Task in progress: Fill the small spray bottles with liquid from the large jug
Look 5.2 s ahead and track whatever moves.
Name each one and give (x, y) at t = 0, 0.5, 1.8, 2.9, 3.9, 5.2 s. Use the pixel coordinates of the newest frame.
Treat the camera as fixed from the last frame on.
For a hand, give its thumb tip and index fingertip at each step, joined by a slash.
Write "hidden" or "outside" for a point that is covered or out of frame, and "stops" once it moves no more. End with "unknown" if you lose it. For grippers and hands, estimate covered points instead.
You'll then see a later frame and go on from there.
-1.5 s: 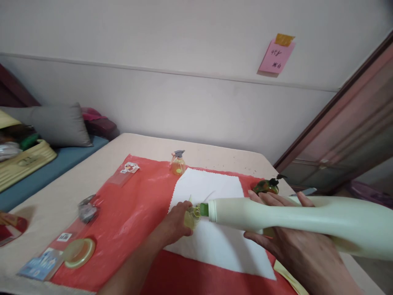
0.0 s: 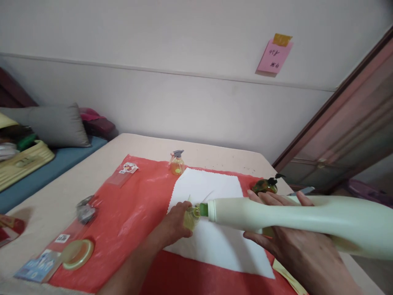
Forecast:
large pale green jug: (313, 220) (315, 219) (238, 197) (242, 194) stops
ribbed yellow spray bottle: (190, 220) (190, 213) (170, 195) (177, 200) (196, 214) (201, 239)
grey spray head with green trigger: hidden hidden (191, 212) (304, 175) (220, 194) (213, 193)
left hand: (189, 235)/(192, 206) (191, 228)/(194, 205) (177, 195)/(167, 182) (183, 207)/(177, 188) (194, 225)/(195, 200) (208, 248)/(212, 212)
right hand: (248, 224)/(248, 194) (249, 223)/(256, 188) (254, 203)/(251, 205) (275, 187)/(277, 174) (213, 205)/(210, 194) (224, 225)/(203, 201)

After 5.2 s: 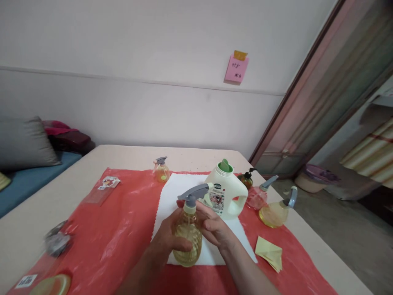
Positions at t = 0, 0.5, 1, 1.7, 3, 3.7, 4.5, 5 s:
ribbed yellow spray bottle: (187, 242) (195, 264) (192, 251) (193, 255) (183, 235) (182, 231) (307, 238) (290, 238)
grey spray head with green trigger: (194, 195) (200, 207) (200, 200) (201, 210) (198, 199) (195, 200) (348, 225) (317, 224)
left hand: (193, 249)/(196, 214) (196, 274)/(206, 241) (194, 259)/(205, 219) (199, 268)/(207, 226) (194, 237)/(191, 210) (193, 230)/(181, 210) (194, 222)/(187, 214) (199, 225)/(190, 218)
right hand: (205, 223)/(186, 204) (209, 218)/(191, 216) (198, 215)/(192, 204) (200, 222)/(195, 208) (195, 224)/(184, 204) (185, 217)/(187, 212) (322, 217)/(319, 215) (298, 221)/(300, 219)

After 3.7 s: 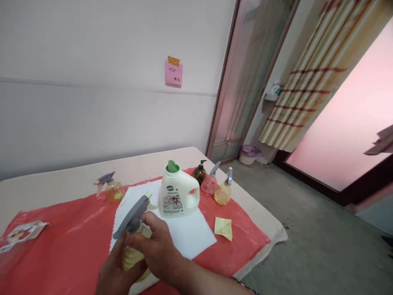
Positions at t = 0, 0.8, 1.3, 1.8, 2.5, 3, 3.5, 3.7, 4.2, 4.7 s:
ribbed yellow spray bottle: (136, 254) (242, 206) (236, 210) stops
grey spray head with green trigger: (133, 218) (257, 187) (246, 192) (250, 195) stops
round yellow spray bottle: (113, 193) (113, 193) (113, 193) (113, 193) (113, 193) (112, 192) (112, 210) (133, 231) (134, 243) (155, 265)
grey spray head with pink trigger: (106, 179) (106, 179) (106, 179) (106, 179) (106, 179) (103, 180) (76, 196) (103, 207) (135, 212) (149, 223)
left hand: (147, 247)/(135, 229) (145, 239)/(143, 231) (149, 241)/(146, 234) (143, 238)/(141, 233) (129, 223)/(123, 219) (119, 183)/(111, 185) (113, 201)/(102, 200) (134, 230)/(120, 210) (147, 241)/(127, 226) (164, 277)/(160, 230)
right hand: (125, 242)/(130, 233) (245, 187)/(244, 185) (237, 195)/(238, 192) (231, 215)/(231, 206) (134, 258)/(127, 263) (139, 245)/(135, 252) (142, 243)/(144, 213) (132, 259)/(141, 210) (142, 237)/(142, 216) (146, 246)/(145, 240)

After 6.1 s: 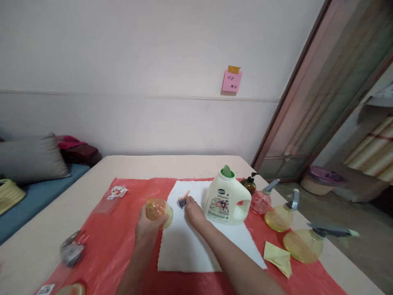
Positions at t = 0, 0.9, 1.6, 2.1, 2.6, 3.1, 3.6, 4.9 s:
large pale green jug: (226, 199) hidden (222, 199) (229, 200) (230, 200) (245, 196) (252, 193) (255, 192)
round yellow spray bottle: (160, 213) (184, 222) (190, 224) (194, 229) (199, 234) (194, 234) (195, 234) (197, 235)
grey spray head with pink trigger: (183, 201) (190, 214) stops
left hand: (165, 213)/(154, 207) (187, 227)/(178, 211) (193, 231)/(184, 213) unknown

